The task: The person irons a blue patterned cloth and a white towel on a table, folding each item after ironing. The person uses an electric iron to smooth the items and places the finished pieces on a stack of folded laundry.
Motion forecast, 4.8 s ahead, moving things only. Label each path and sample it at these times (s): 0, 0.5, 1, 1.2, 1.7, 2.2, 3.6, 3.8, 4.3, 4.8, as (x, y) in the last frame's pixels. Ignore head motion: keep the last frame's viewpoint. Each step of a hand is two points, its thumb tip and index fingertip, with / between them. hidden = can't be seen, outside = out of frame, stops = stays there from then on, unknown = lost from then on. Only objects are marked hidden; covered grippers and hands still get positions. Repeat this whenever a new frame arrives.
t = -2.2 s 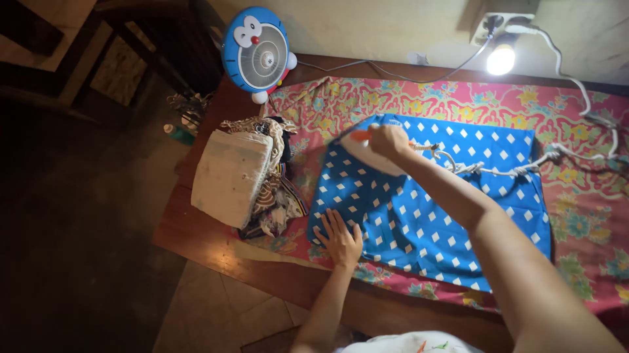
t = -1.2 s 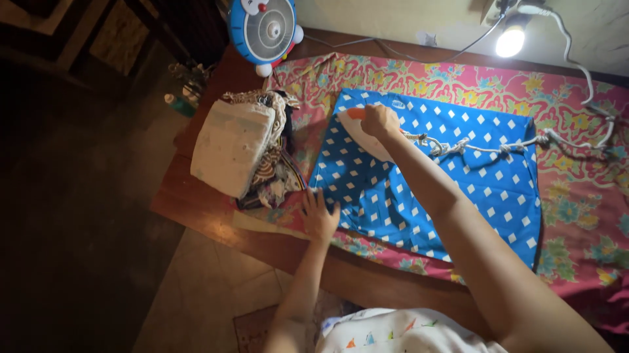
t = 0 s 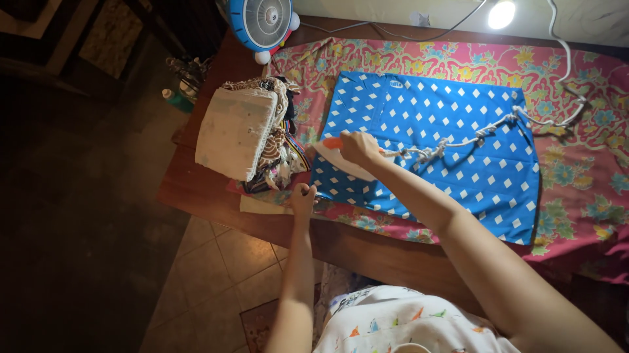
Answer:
white and orange electric iron: (346, 156) (379, 201) (419, 142) (414, 178) (463, 171) (451, 201) (576, 174) (578, 190) stops
blue cloth with white diamonds: (429, 154) (429, 152) (427, 155) (428, 153) (427, 157) (429, 155) (435, 156) (432, 156) (426, 139) (429, 134)
left hand: (313, 186)/(308, 189) (314, 188)/(309, 191) (313, 190)/(308, 193) (313, 189)/(308, 192) (313, 192)/(309, 195) (321, 187)/(313, 184) (395, 220)/(405, 206) (383, 205)/(391, 202) (354, 153)/(362, 150) (359, 123)/(365, 120)
right hand: (343, 148)/(345, 142) (378, 200)/(372, 189) (415, 133)/(420, 123) (411, 173)/(414, 166) (461, 160)/(469, 158) (456, 196)/(452, 183) (588, 164)/(609, 142) (458, 223)/(461, 207) (519, 181)/(509, 174) (526, 149)/(530, 144)

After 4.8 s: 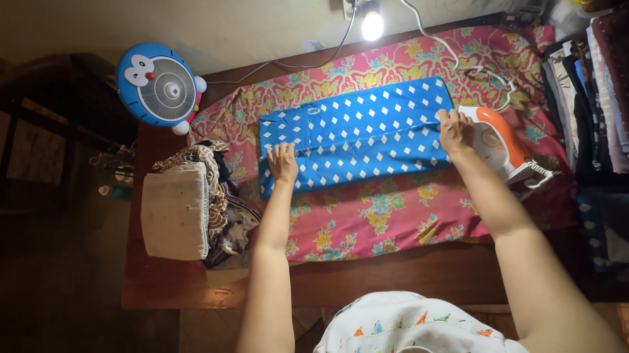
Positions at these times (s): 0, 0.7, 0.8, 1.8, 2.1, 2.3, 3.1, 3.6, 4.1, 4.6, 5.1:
white and orange electric iron: (494, 143) (494, 143) (494, 143) (459, 136) (418, 165) (405, 136) (387, 147) (432, 145) (331, 170) (298, 164) (294, 161)
left hand: (289, 150)/(293, 145) (270, 180)/(257, 176) (267, 180)/(257, 180) (348, 172)/(340, 158) (338, 175)/(326, 160) (336, 176)/(324, 160) (328, 175)/(317, 160) (290, 184)/(276, 172) (276, 183)/(261, 176) (267, 181)/(249, 178) (267, 180)/(250, 177)
right hand: (441, 121)/(442, 116) (429, 179)/(427, 162) (437, 175)/(433, 161) (458, 137)/(461, 119) (414, 159)/(410, 146) (402, 123)/(406, 119) (385, 135)/(388, 133) (429, 139)/(433, 129) (327, 168)/(320, 156) (294, 158)/(290, 149) (288, 157)/(282, 146)

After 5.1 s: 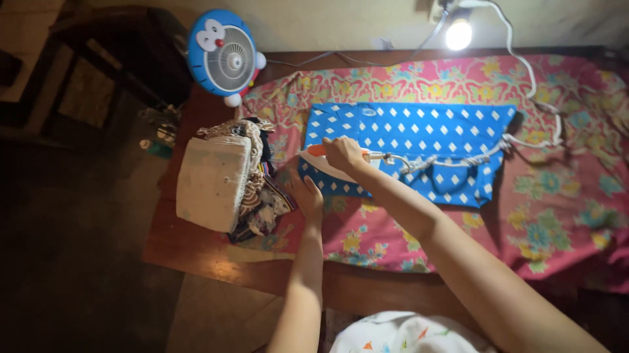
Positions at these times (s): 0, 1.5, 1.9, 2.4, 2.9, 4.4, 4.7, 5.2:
white and orange electric iron: (334, 161) (484, 124) (526, 107) (537, 108) (537, 108) (518, 123) (468, 161) (365, 149)
left hand: (307, 175)/(291, 167) (399, 141)/(394, 122) (358, 108)/(363, 95) (332, 115)/(333, 112) (312, 154)/(313, 148) (352, 153)/(338, 140) (329, 156)/(316, 143) (301, 163)/(290, 148)
right hand: (329, 155)/(326, 144) (490, 113)/(490, 105) (537, 92)/(545, 73) (474, 123)/(479, 114) (486, 166)/(486, 159) (513, 116)/(531, 106) (475, 152)/(475, 134) (363, 145)/(356, 130)

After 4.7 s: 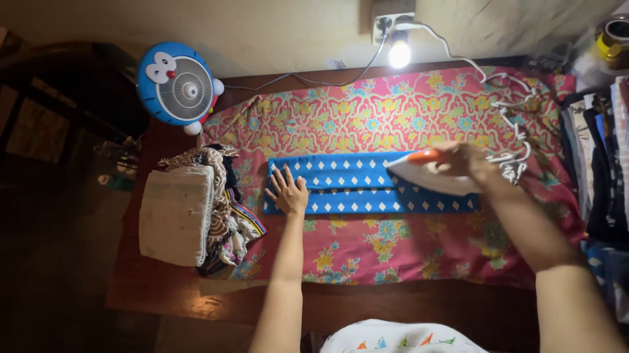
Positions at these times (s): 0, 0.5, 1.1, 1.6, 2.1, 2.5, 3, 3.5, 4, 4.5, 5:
white and orange electric iron: (432, 171) (334, 169) (296, 162) (354, 165) (443, 173) (460, 169) (479, 142) (486, 143) stops
blue cloth with white diamonds: (371, 184) (371, 184) (371, 184) (371, 184) (371, 184) (371, 184) (371, 184) (402, 185) (347, 176) (343, 182) (346, 185)
left hand: (300, 179)/(285, 167) (272, 189)/(259, 175) (272, 179)/(253, 177) (304, 172)/(290, 160) (401, 194)/(394, 174) (443, 215)/(433, 182) (453, 203)/(451, 178) (457, 159)/(460, 161) (307, 180)/(314, 177) (287, 195)/(297, 185) (341, 180)/(333, 165)
right hand: (437, 162)/(435, 144) (332, 165)/(323, 151) (291, 157)/(285, 146) (353, 156)/(351, 137) (453, 165)/(454, 155) (471, 160)/(474, 150) (482, 131)/(496, 118) (471, 166)/(474, 155) (357, 186)/(356, 168) (347, 191)/(345, 174) (355, 178)/(355, 162)

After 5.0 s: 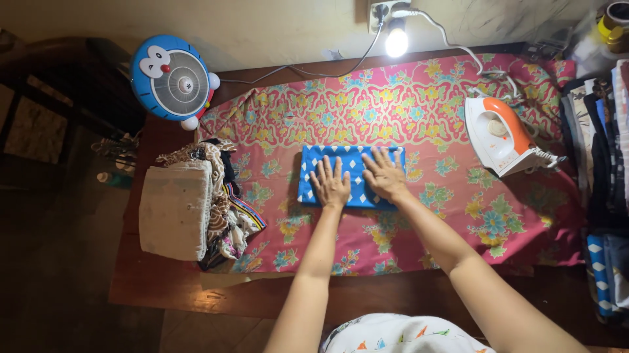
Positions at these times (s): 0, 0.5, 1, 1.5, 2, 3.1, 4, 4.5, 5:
white and orange electric iron: (499, 134) (488, 132) (389, 193) (326, 161) (320, 177) (428, 168) (428, 168) (418, 160) (373, 181)
left hand: (348, 173)/(339, 158) (318, 180)/(303, 169) (310, 195)/(301, 197) (305, 194)/(303, 198) (311, 200)/(310, 203) (312, 179)/(311, 186) (336, 170)/(313, 160) (359, 212)/(348, 207) (364, 214)/(355, 213)
right hand: (363, 171)/(362, 155) (494, 121)/(519, 102) (392, 182)/(392, 167) (330, 152)/(330, 136) (328, 167)/(331, 155) (365, 204)/(366, 166) (391, 193)/(394, 173) (424, 154)/(432, 130) (374, 175)/(375, 165)

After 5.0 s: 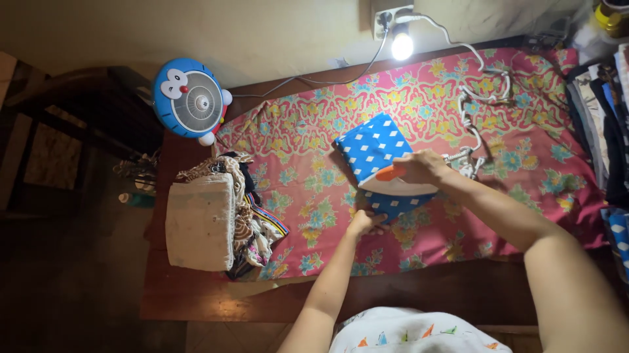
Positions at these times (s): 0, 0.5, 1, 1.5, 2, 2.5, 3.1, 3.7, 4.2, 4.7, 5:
white and orange electric iron: (398, 181) (365, 136) (398, 198) (457, 148) (457, 148) (457, 148) (457, 148) (452, 148) (433, 147) (390, 188) (375, 155)
blue cloth with white diamonds: (383, 163) (383, 163) (383, 163) (383, 168) (380, 185) (371, 169) (372, 161) (375, 164) (379, 166) (385, 197) (385, 197)
left hand: (389, 215)/(378, 215) (389, 219)/(383, 223) (386, 216)/(380, 220) (382, 201)/(376, 207) (354, 186)/(366, 201) (361, 180)/(348, 181) (351, 167)/(346, 164) (344, 164)/(342, 164) (370, 185)/(372, 181) (345, 208)/(352, 204) (360, 206)/(354, 215)
right hand: (397, 175)/(397, 166) (361, 128)/(362, 119) (401, 192)/(401, 186) (397, 192)/(404, 157) (408, 215)/(407, 213) (367, 144)/(356, 139) (362, 175)/(360, 158) (450, 142)/(458, 125) (432, 138)/(439, 128) (393, 187)/(386, 171) (372, 148)/(371, 137)

